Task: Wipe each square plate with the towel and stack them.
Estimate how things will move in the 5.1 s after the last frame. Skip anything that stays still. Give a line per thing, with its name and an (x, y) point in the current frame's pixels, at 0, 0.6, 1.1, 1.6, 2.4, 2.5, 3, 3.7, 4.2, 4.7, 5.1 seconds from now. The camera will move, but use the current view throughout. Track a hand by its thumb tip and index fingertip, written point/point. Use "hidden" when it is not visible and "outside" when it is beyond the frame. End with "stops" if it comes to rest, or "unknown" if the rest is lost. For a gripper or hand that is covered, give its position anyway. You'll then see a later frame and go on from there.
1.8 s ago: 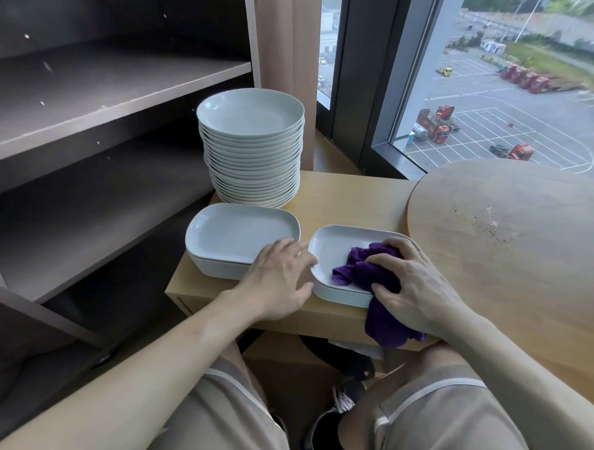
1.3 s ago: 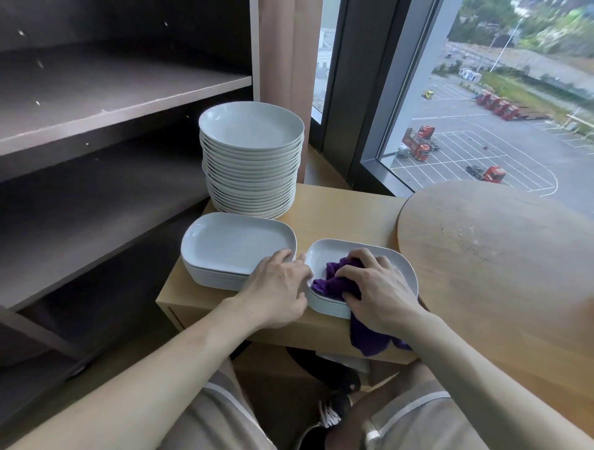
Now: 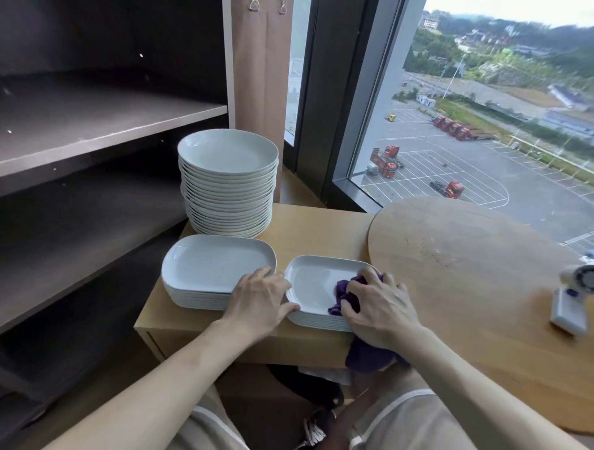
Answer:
purple towel: (364, 345) (321, 321) (314, 319) (367, 339) (322, 333) (325, 340) (370, 342) (329, 317) (353, 349) (386, 322) (329, 321)
left hand: (300, 302)/(291, 281) (304, 308)/(290, 258) (300, 305)/(288, 271) (300, 305)/(287, 277) (294, 301)/(283, 289) (293, 302)/(282, 291) (301, 306)/(292, 280) (300, 305)/(287, 286) stops
right hand: (342, 300)/(352, 302) (291, 283)/(303, 263) (295, 281)/(298, 263) (341, 300)/(345, 279) (294, 289)/(296, 279) (297, 293)/(304, 286) (348, 295)/(354, 283) (300, 272)/(309, 263) (320, 297)/(326, 292) (356, 278)/(359, 270) (288, 278)/(292, 269)

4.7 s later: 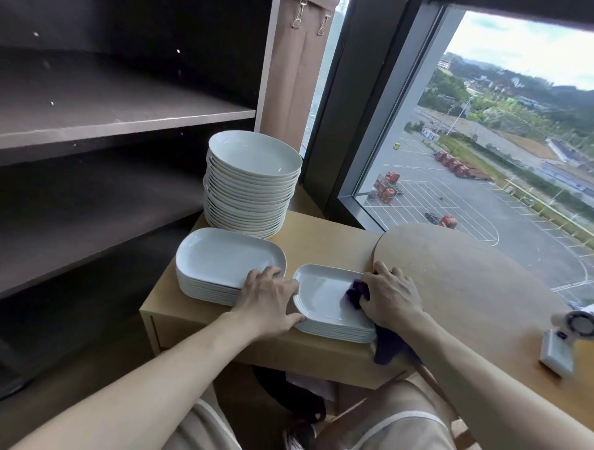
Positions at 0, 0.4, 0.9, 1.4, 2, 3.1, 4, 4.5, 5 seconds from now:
purple towel: (386, 340) (332, 330) (344, 364) (383, 357) (380, 364) (368, 356) (358, 356) stops
white rounded rectangular plate: (340, 297) (340, 297) (340, 297) (340, 297) (340, 297) (341, 281) (285, 269) (260, 264) (234, 257)
left hand: (306, 313)/(293, 290) (308, 310)/(294, 288) (312, 315)/(291, 298) (309, 320)/(293, 295) (302, 329)/(292, 302) (297, 309)/(297, 282) (248, 275)/(240, 252) (213, 277)/(209, 262) (256, 290)/(271, 253)
right hand: (362, 293)/(365, 286) (298, 283)/(301, 275) (315, 307)/(316, 307) (360, 309)/(359, 290) (354, 309)/(353, 295) (352, 305)/(350, 290) (342, 311)/(339, 294) (343, 308)/(341, 293) (335, 312)/(338, 294)

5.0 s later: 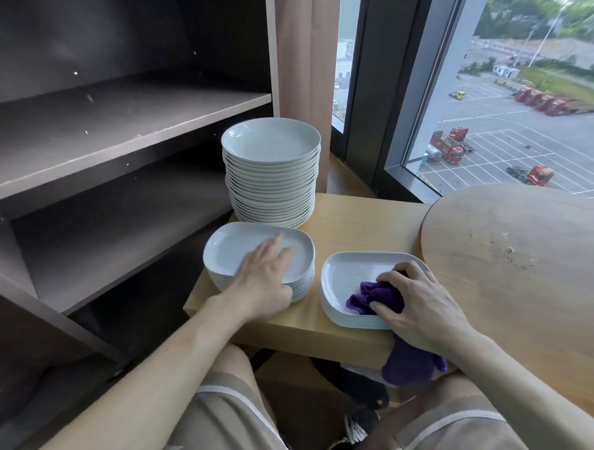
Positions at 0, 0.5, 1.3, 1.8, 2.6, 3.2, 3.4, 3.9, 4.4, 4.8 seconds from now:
purple towel: (405, 351) (402, 354) (363, 325) (358, 313) (410, 311) (425, 364) (387, 351) (354, 319) (355, 312) (411, 326)
left hand: (281, 284)/(295, 242) (334, 299)/(326, 269) (340, 300)/(325, 270) (340, 295)/(330, 261) (341, 301)/(332, 282) (336, 299)/(330, 277) (335, 299)/(329, 260) (337, 298)/(330, 267) (337, 299)/(330, 285) (336, 298)/(329, 283)
right hand: (371, 301)/(375, 280) (372, 297)/(377, 292) (328, 280)/(336, 266) (329, 265)/(335, 256) (390, 260)/(402, 253) (394, 300)/(396, 299) (354, 292)/(360, 286) (329, 268)/(345, 257) (345, 259)/(361, 251) (398, 273)/(411, 265)

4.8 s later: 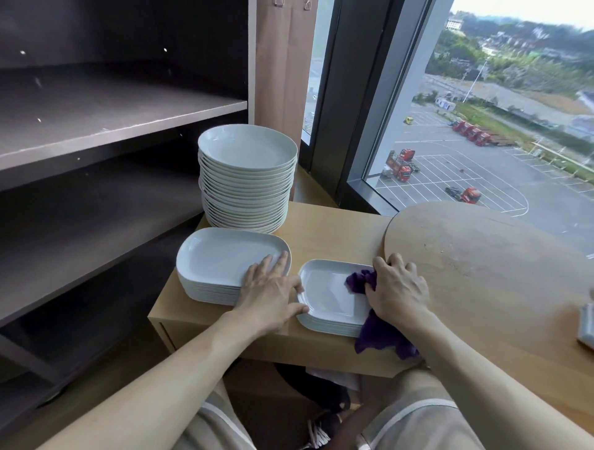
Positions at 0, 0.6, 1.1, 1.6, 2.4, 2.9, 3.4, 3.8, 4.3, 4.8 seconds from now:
purple towel: (378, 328) (350, 350) (320, 315) (341, 314) (381, 353) (385, 351) (346, 339) (339, 311) (384, 345) (395, 350)
left hand: (311, 303)/(303, 288) (309, 303)/(302, 266) (302, 304)/(297, 264) (313, 306)/(300, 283) (313, 308)/(300, 283) (312, 309)/(299, 285) (314, 307)/(300, 285) (311, 299)/(298, 277) (313, 306)/(299, 284) (313, 313)/(300, 290)
right hand: (367, 278)/(377, 271) (323, 294)/(330, 290) (307, 267)/(320, 258) (331, 267)/(343, 261) (359, 299)/(368, 292) (357, 297)/(367, 293) (308, 290)/(319, 287) (328, 263)/(340, 259) (366, 298)/(377, 290) (366, 301)/(373, 292)

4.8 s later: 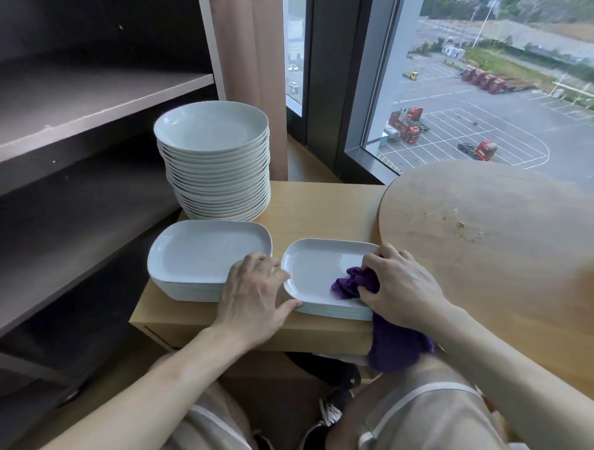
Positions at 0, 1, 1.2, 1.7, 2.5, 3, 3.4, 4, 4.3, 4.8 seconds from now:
purple towel: (392, 334) (382, 331) (381, 331) (364, 325) (356, 321) (359, 320) (360, 322) (366, 329) (376, 334) (390, 335)
white rounded rectangular plate: (336, 272) (331, 268) (332, 263) (326, 248) (253, 223) (231, 237) (218, 243) (209, 249) stops
left hand: (299, 302)/(286, 279) (291, 290)/(282, 276) (290, 284)/(280, 269) (289, 288)/(294, 267) (247, 249)/(214, 237) (224, 262)/(185, 248) (213, 271)/(193, 247) (258, 268)/(237, 235) (287, 287)/(277, 250) (301, 314)/(293, 294)
right hand: (357, 284)/(365, 273) (348, 282)/(355, 270) (350, 280)/(355, 268) (341, 280)/(343, 264) (339, 274)/(338, 257) (341, 275)/(343, 261) (339, 277)/(341, 262) (341, 289)/(333, 268) (345, 292)/(334, 273) (355, 291)/(346, 280)

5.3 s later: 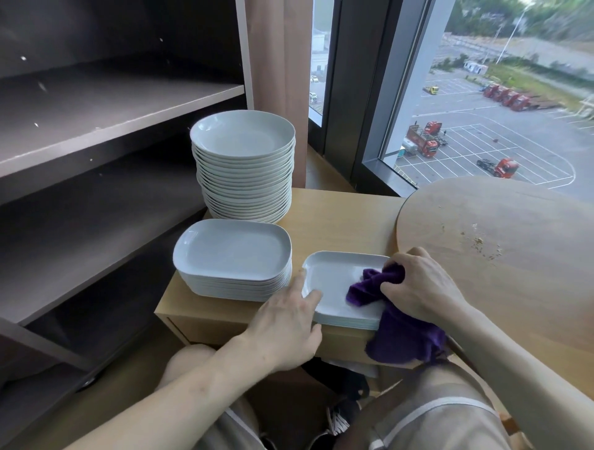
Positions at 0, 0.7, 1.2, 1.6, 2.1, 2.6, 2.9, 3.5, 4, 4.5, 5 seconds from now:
purple towel: (399, 327) (334, 312) (352, 336) (360, 320) (399, 325) (386, 304) (390, 306) (417, 321) (424, 308) (388, 295) (404, 302)
left hand: (321, 321)/(319, 296) (311, 317)/(309, 274) (313, 323)/(310, 255) (308, 322)/(304, 294) (306, 321)/(305, 293) (317, 314)/(311, 244) (315, 315)/(306, 246) (301, 310)/(305, 292) (298, 311)/(304, 294) (308, 306)/(306, 275) (298, 304)/(304, 286)
right hand: (384, 283)/(382, 273) (310, 262)/(315, 258) (320, 298)/(305, 289) (360, 308)/(350, 306) (382, 281)/(373, 258) (308, 282)/(312, 265) (306, 289)/(306, 292) (377, 304)/(379, 298) (368, 282)/(380, 263) (307, 278)/(314, 264) (333, 308)/(330, 289)

